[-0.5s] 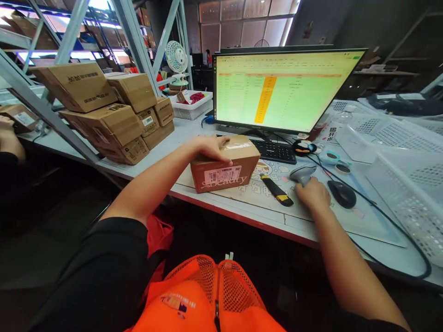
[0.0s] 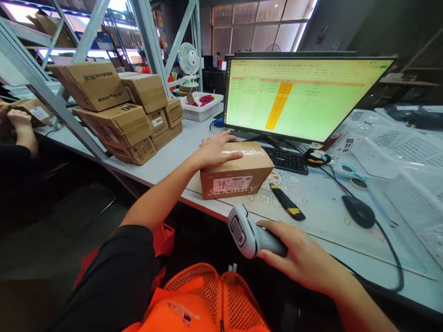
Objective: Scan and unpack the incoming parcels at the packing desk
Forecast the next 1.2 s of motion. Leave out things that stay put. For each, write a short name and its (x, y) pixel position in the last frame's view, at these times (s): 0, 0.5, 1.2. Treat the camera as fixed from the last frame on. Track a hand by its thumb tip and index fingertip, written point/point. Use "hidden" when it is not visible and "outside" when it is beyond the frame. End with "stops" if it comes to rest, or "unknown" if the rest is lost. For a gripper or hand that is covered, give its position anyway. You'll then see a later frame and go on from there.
grey handheld barcode scanner: (252, 236) (313, 193) hidden
left hand: (242, 154)/(236, 140) (200, 189)/(197, 158) (208, 191)/(198, 159)
right hand: (259, 254)/(252, 228) (309, 197)/(320, 198) (277, 170)/(282, 172)

